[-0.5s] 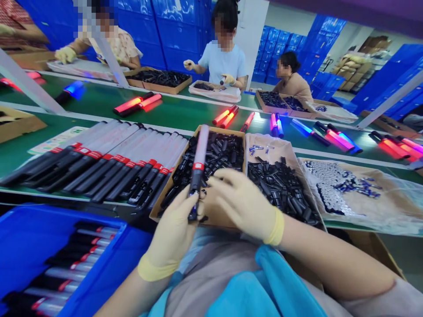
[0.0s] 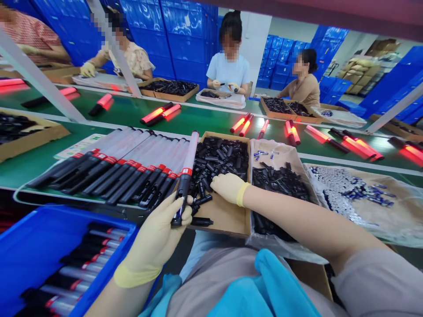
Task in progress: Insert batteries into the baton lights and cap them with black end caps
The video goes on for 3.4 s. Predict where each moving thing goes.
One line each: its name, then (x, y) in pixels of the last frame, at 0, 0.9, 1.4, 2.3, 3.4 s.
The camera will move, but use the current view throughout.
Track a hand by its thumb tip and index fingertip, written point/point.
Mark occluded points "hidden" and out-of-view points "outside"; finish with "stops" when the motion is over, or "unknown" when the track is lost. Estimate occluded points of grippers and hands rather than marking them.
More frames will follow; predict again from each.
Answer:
baton light with clear tube, red band and black handle: (187, 173) (171, 169) (175, 176) (243, 167) (236, 171)
left hand: (188, 198)/(189, 197) (175, 196)/(174, 194) (170, 195)/(179, 202) (226, 194)/(232, 182) (223, 199)/(230, 183)
right hand: (218, 187)/(216, 189) (245, 183)/(242, 184) (209, 178)/(210, 176) (252, 213)/(235, 209) (243, 212)/(233, 211)

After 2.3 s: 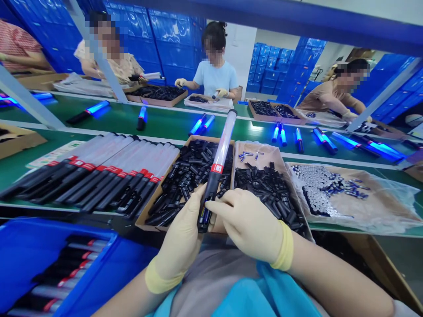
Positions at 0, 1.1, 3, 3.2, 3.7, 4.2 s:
baton light with clear tube, red band and black handle: (217, 168) (211, 172) hidden (184, 160) (194, 166) (193, 156)
right hand: (224, 213)/(208, 210) (215, 212)/(206, 212) (199, 193)/(197, 194) (196, 197)/(194, 191) (203, 197)/(200, 195) (207, 198)/(198, 193)

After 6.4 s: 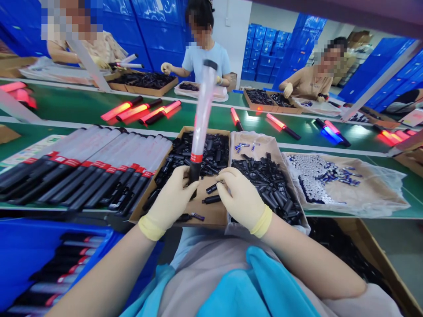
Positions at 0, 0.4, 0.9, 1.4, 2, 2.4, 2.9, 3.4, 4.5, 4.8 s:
baton light with clear tube, red band and black handle: (199, 141) (215, 161) (178, 162) (185, 178) (186, 178) (189, 179) (183, 177) (177, 175) (169, 169) (177, 170)
small blue battery: (198, 217) (198, 217) (198, 217) hidden hidden hidden hidden (191, 191) (166, 202) (175, 205)
black plastic cap: (211, 200) (211, 200) (211, 200) (211, 200) (211, 200) (211, 200) (211, 200) (211, 200) (208, 189) (207, 187)
left hand: (200, 182)/(198, 172) (200, 184)/(201, 176) (176, 180)/(183, 171) (176, 202)/(183, 186) (180, 204)/(185, 184) (182, 206)/(188, 189) unknown
right hand: (220, 183)/(215, 185) (222, 183)/(216, 184) (195, 190)/(194, 193) (167, 215)/(162, 216) (174, 224)/(161, 219) (174, 211)/(175, 213) (201, 211)/(199, 214) (188, 187)/(189, 184) (209, 202)/(207, 201) (205, 190)/(201, 190)

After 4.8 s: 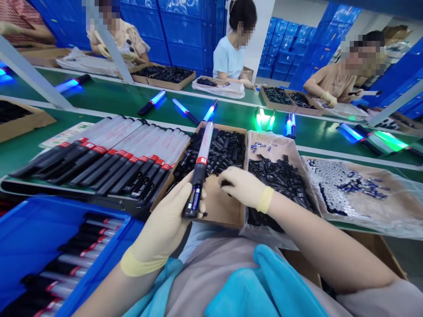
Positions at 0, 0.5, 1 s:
baton light with clear tube, red band and black handle: (201, 164) (227, 162) (228, 155)
black plastic cap: (226, 183) (221, 199) (225, 195)
left hand: (194, 184)/(200, 171) (217, 187)/(220, 171) (222, 188)/(227, 173)
right hand: (222, 187)/(219, 186) (220, 197)/(213, 189) (222, 203)/(224, 170)

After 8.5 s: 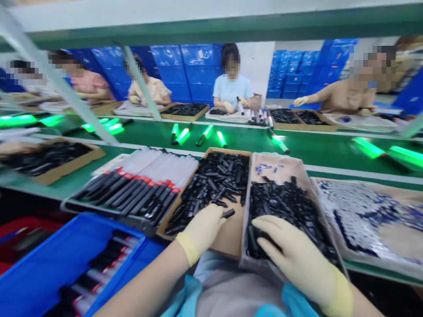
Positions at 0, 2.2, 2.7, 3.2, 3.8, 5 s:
baton light with clear tube, red band and black handle: hidden hidden (265, 196) (256, 195) (266, 191) (269, 197)
small blue battery: hidden (398, 222) (270, 242) (264, 236) (262, 232) hidden
right hand: (263, 238)/(251, 224) (403, 218)/(399, 213) (280, 256)/(272, 253) (274, 301)/(260, 250) (388, 223)/(393, 224) (301, 250)/(291, 239)

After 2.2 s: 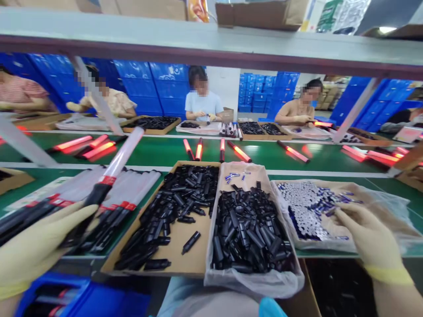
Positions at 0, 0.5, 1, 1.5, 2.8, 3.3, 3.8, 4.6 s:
baton light with clear tube, red band and black handle: hidden (223, 207) (214, 206) (227, 201) (227, 207) hidden hidden (164, 212)
small blue battery: (331, 211) (220, 252) (217, 247) (223, 244) hidden hidden hidden hidden
right hand: (332, 207)/(331, 204) (228, 264)/(221, 263) (219, 312)/(214, 262) (329, 214)/(333, 214) (250, 253)/(245, 244) (330, 209)/(326, 208) (323, 195)/(320, 195) (167, 256)/(164, 244)

